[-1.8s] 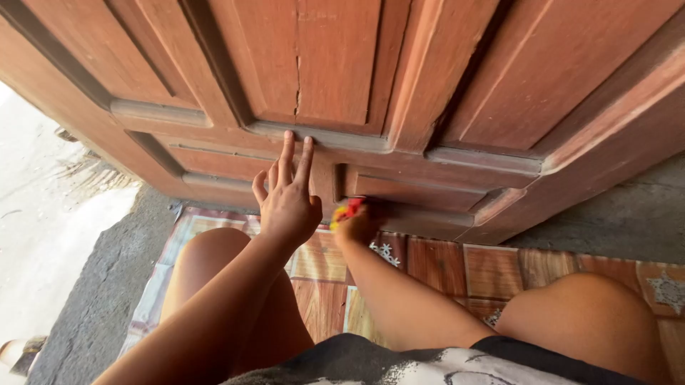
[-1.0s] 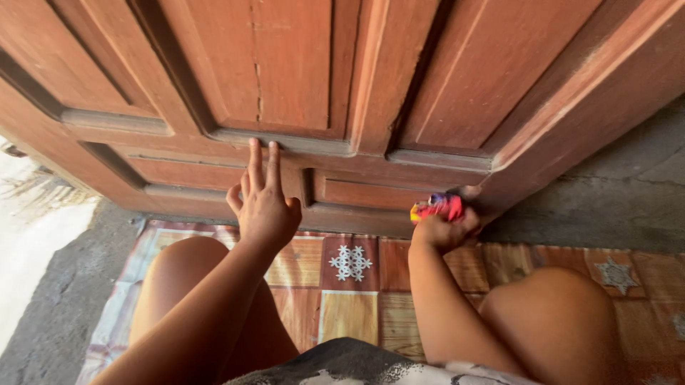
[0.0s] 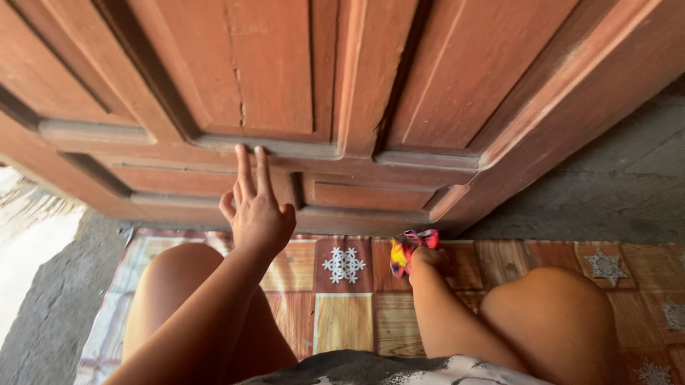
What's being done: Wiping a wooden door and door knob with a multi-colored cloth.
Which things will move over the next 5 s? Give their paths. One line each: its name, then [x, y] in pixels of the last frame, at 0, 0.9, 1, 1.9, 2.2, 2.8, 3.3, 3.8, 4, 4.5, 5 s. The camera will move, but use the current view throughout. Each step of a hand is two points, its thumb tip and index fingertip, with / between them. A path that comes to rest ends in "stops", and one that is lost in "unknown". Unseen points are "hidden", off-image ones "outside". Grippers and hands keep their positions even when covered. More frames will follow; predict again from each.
multi-colored cloth: [411, 248] [456, 186] [517, 99] outside [511, 112] [561, 48] outside outside outside outside outside
right hand: [422, 233]/[440, 229] [510, 157]/[489, 153] [556, 91]/[574, 78] outside [498, 95]/[515, 71] [553, 36]/[586, 0] outside outside outside outside outside

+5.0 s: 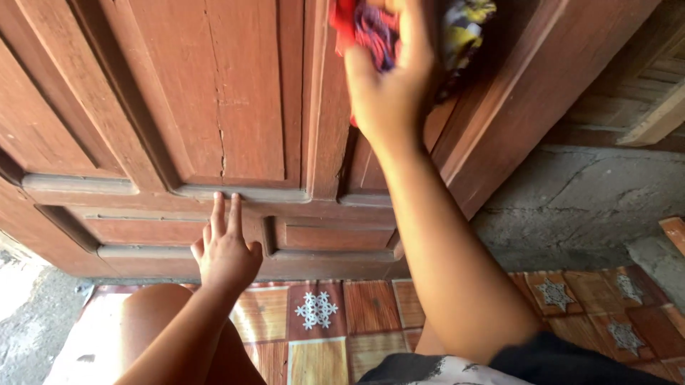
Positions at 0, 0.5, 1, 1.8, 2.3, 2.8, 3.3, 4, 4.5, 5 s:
multi-colored cloth: [396, 34] [362, 232] [326, 241] [345, 233] [356, 234] [339, 275] [285, 248] [248, 173] [249, 178] [111, 13]
left hand: [252, 247]/[232, 195] [366, 212]/[354, 183] [253, 217]/[234, 210] [308, 208]/[314, 191] [337, 217]/[358, 209] [332, 227]/[325, 199] [243, 183]/[261, 179] [213, 195]/[190, 179] [157, 136]/[73, 102] [187, 224]/[132, 189]
right hand: [368, 44]/[382, 12] [383, 202]/[381, 188] [404, 221]/[404, 199] [393, 218]/[394, 209] [378, 210]/[345, 213] [343, 200]/[326, 215] [283, 189]/[247, 198] [253, 177]/[231, 187] [253, 174]/[221, 175] [120, 42]/[74, 12]

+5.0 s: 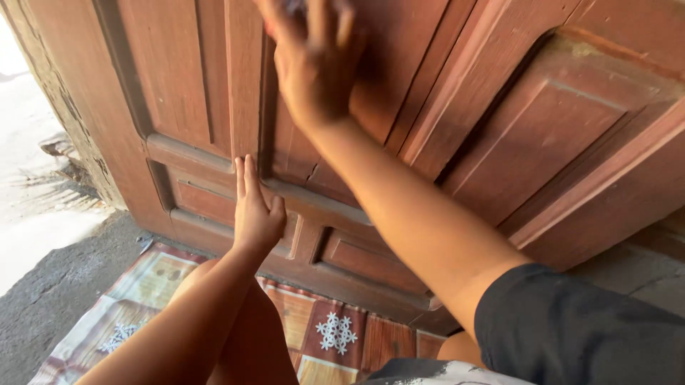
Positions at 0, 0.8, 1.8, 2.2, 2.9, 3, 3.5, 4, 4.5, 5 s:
multi-colored cloth: [294, 13] hidden [245, 170] [281, 181] [357, 205] [324, 190] [373, 220] [360, 216] [359, 219] [366, 224]
left hand: [273, 195]/[243, 152] [265, 204]/[240, 158] [217, 181]/[223, 171] [220, 184]/[231, 187] [222, 199]/[231, 194] [226, 197]/[236, 194] [239, 194]/[249, 196] stops

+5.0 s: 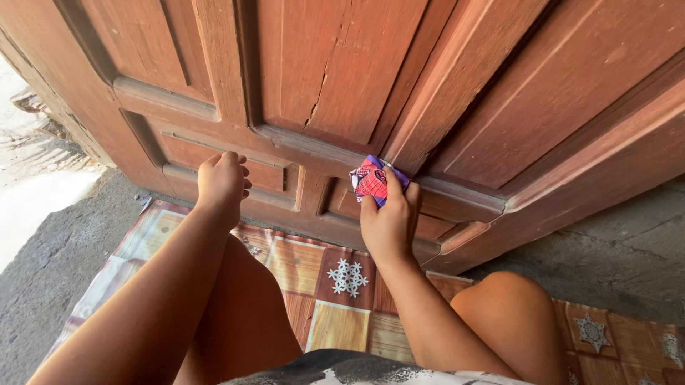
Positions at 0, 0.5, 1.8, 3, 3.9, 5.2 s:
multi-colored cloth: [374, 180] [287, 143] [360, 187] [434, 195] [498, 228] [423, 194]
left hand: [234, 158]/[246, 161] [237, 159]/[249, 165] [243, 160]/[253, 164] [371, 202]/[385, 167] [371, 214]/[386, 162] [375, 214]/[384, 160]
right hand: [366, 194]/[384, 169] [285, 154]/[302, 151] [352, 200]/[374, 169] [432, 208]/[460, 192] [482, 240]/[503, 215] [417, 208]/[431, 186]

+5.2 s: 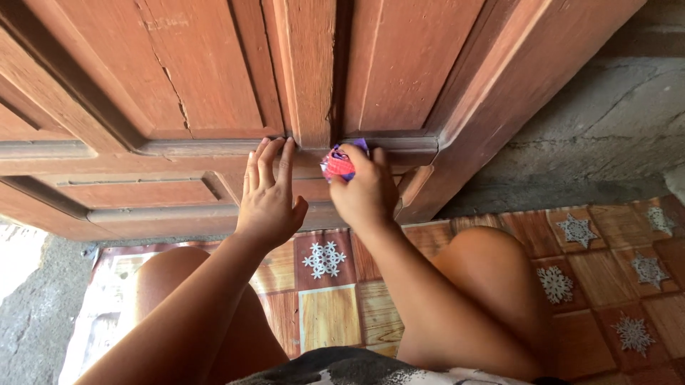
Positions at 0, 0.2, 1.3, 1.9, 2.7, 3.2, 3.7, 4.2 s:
multi-colored cloth: [342, 161] [344, 168] [412, 163] [353, 180] [388, 153] [389, 161] [373, 161] [402, 129]
right hand: [341, 178]/[348, 150] [356, 172]/[361, 142] [397, 158]/[426, 143] [354, 170]/[362, 132] [388, 165]/[397, 140] [389, 168]/[402, 150] [374, 160]/[393, 147] [394, 127]/[418, 102]

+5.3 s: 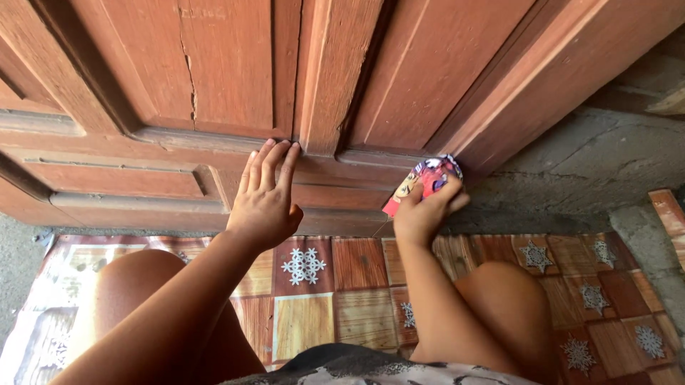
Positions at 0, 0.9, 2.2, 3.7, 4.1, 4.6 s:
multi-colored cloth: [428, 180] [390, 197] [367, 199] [260, 193] [291, 181] hidden
left hand: [290, 205]/[290, 144] [289, 203]/[284, 142] [203, 189]/[150, 128] [193, 198]/[145, 138] [190, 181]/[140, 124] [157, 34]/[163, 33]
right hand: [423, 183]/[450, 170] [390, 198]/[415, 200] [353, 204]/[372, 198] [281, 182]/[277, 175] [301, 173]/[295, 165] unknown

